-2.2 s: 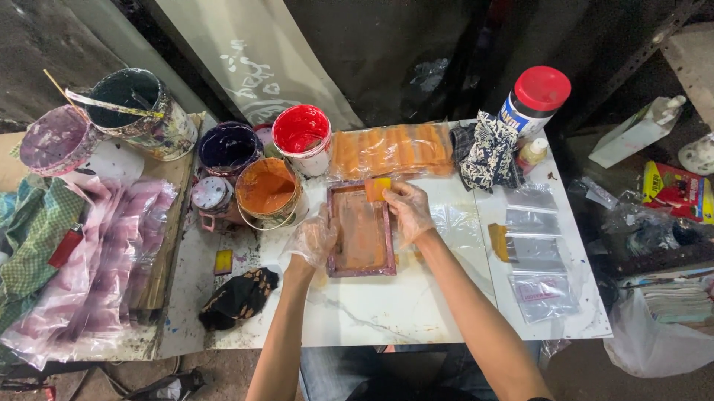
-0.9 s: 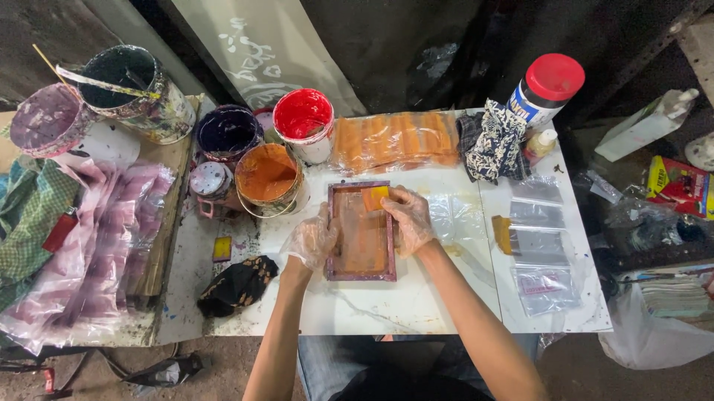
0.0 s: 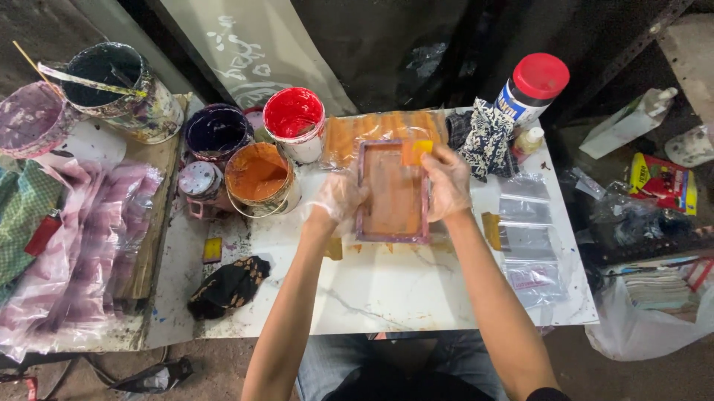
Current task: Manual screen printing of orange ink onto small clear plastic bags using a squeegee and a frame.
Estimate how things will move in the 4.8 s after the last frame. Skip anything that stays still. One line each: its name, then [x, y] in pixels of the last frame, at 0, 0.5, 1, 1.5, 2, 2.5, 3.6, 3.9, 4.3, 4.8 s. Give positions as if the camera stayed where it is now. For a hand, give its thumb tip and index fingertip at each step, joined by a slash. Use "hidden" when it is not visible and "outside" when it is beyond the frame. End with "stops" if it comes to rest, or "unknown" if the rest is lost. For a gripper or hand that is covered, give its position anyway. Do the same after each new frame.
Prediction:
purple-edged screen printing frame: [393, 192] [356, 215] [352, 223] stops
yellow squeegee with orange ink: [417, 151] [367, 178] [361, 189] [358, 186] [358, 184] [359, 185] [349, 196] [348, 228] [346, 202] [342, 195]
left hand: [368, 183]/[356, 176] [332, 206]/[322, 193] [326, 216]/[319, 205] [325, 215]/[317, 204] [324, 211]/[317, 198] [327, 214]/[311, 197] [332, 209]/[329, 220] [324, 205]/[321, 205] [333, 197]/[325, 196] [326, 202]/[326, 191]
right hand: [416, 158]/[420, 146] [368, 186]/[373, 175] [362, 194]/[366, 184] [361, 189]/[365, 179] [360, 190]/[364, 179] [358, 190]/[364, 181] [361, 202]/[359, 200] [355, 231]/[360, 236] [354, 208]/[349, 204] [352, 197]/[348, 197]

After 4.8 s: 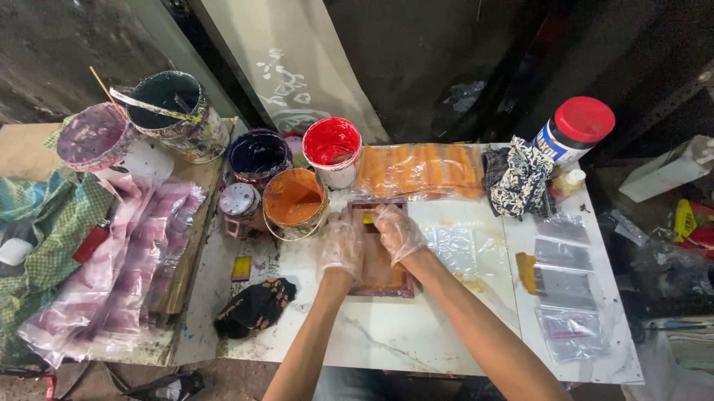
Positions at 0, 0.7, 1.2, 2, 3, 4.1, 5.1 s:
yellow squeegee with orange ink: [369, 219] [370, 241] [376, 224] [377, 260] stops
left hand: [356, 227]/[357, 216] [352, 217]/[347, 203] [362, 213]/[350, 199] stops
right hand: [379, 222]/[375, 222] [383, 244]/[377, 245] [384, 229]/[379, 226] [379, 262]/[377, 264] [385, 259]/[388, 264] [386, 268]/[387, 269] [381, 258]/[386, 268]

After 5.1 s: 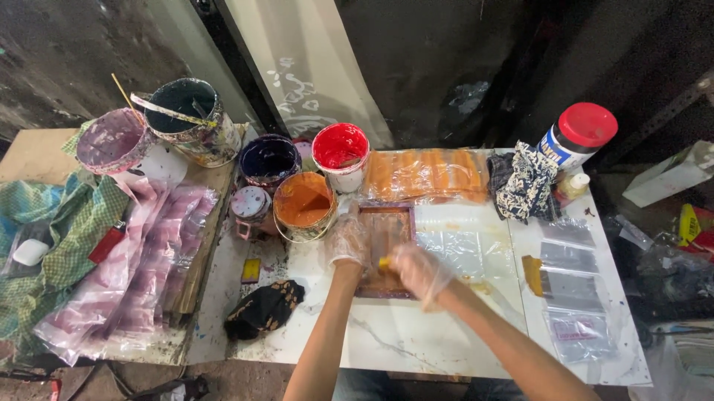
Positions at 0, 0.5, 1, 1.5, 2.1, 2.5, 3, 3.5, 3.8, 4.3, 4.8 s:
yellow squeegee with orange ink: [385, 262] [380, 234] [381, 260] [381, 240] [385, 225] [380, 247] [383, 278] [382, 220] [380, 232] [383, 265] [380, 211]
right hand: [388, 262]/[392, 272] [384, 240]/[385, 240] [387, 265]/[390, 265] [390, 246]/[387, 250] [390, 233]/[389, 232] [386, 255]/[386, 257] [394, 289]/[397, 295] [380, 226]/[381, 222] [394, 244]/[394, 246] [394, 275]/[395, 277] [388, 209]/[389, 216]

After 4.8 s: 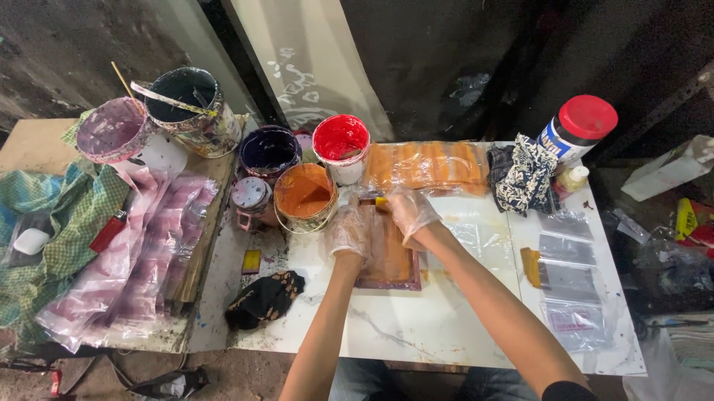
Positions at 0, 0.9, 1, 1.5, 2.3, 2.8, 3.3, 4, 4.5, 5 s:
purple-edged screen printing frame: [385, 242] [385, 241] [386, 240] [385, 243] [384, 243] [383, 244] [383, 244] [379, 239] [418, 204] [433, 198]
yellow squeegee with orange ink: [382, 203] [381, 268] [382, 264] [382, 216] [377, 204] [376, 199] [378, 201] [367, 197] [405, 151] [423, 140]
left hand: [371, 207]/[359, 195] [364, 211]/[358, 197] [365, 211]/[358, 197] [368, 208]/[358, 197] [365, 207]/[357, 205] [363, 208]/[357, 205] [367, 214]/[357, 212] [350, 225]/[345, 234] [386, 190]/[381, 194] [396, 183]/[385, 188]
right hand: [389, 201]/[390, 208] [388, 271]/[390, 277] [386, 262]/[386, 271] [393, 220]/[387, 221] [383, 203]/[378, 200] [379, 197]/[383, 184] [434, 201]/[419, 183] [430, 205]/[418, 184] [480, 179]/[442, 174] [477, 139]/[472, 129]

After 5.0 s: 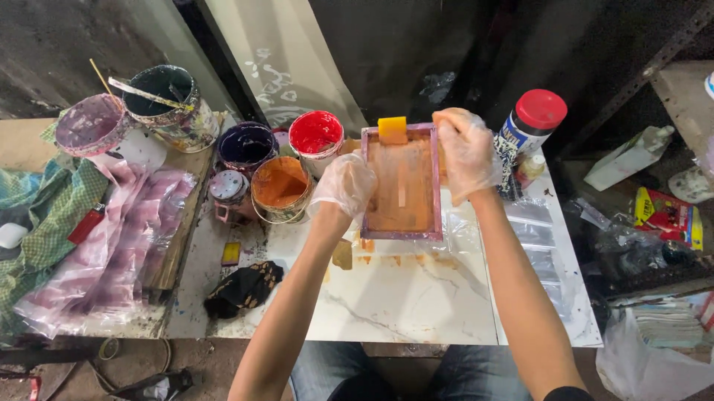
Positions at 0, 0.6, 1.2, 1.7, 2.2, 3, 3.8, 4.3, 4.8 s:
purple-edged screen printing frame: [402, 183] [396, 198] [406, 171] [408, 194] [392, 231] stops
yellow squeegee with orange ink: [393, 130] [394, 148] [419, 138] [421, 154] [397, 197] [394, 201] [396, 202] [400, 197] [400, 195]
left hand: [368, 171]/[359, 177] [374, 182]/[362, 186] [376, 154]/[369, 153] [380, 182]/[372, 177] [366, 214]/[357, 216] [365, 218]/[358, 212] [367, 215]/[359, 207] [345, 205]/[334, 201] [367, 209]/[357, 191]
right hand: [437, 125]/[432, 116] [397, 144]/[403, 133] [422, 142]/[425, 144] [423, 161]/[432, 152] [396, 202]/[399, 194] [390, 206]/[393, 200] [396, 206]/[398, 202] [405, 200]/[404, 198] [403, 199]/[404, 202]

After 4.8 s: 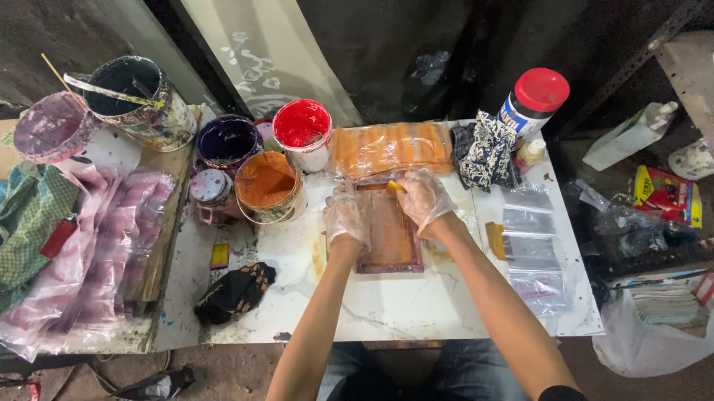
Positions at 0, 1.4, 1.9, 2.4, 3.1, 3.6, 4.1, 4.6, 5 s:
yellow squeegee with orange ink: [394, 187] [382, 249] [378, 202] [384, 252] [380, 222] [382, 223] [384, 243] [377, 198] [384, 241]
right hand: [398, 192]/[398, 194] [393, 252]/[390, 258] [391, 207]/[390, 210] [395, 257]/[392, 257] [388, 226]/[384, 229] [394, 227]/[386, 224] [393, 247]/[388, 246] [387, 201]/[385, 201] [397, 242]/[394, 245]

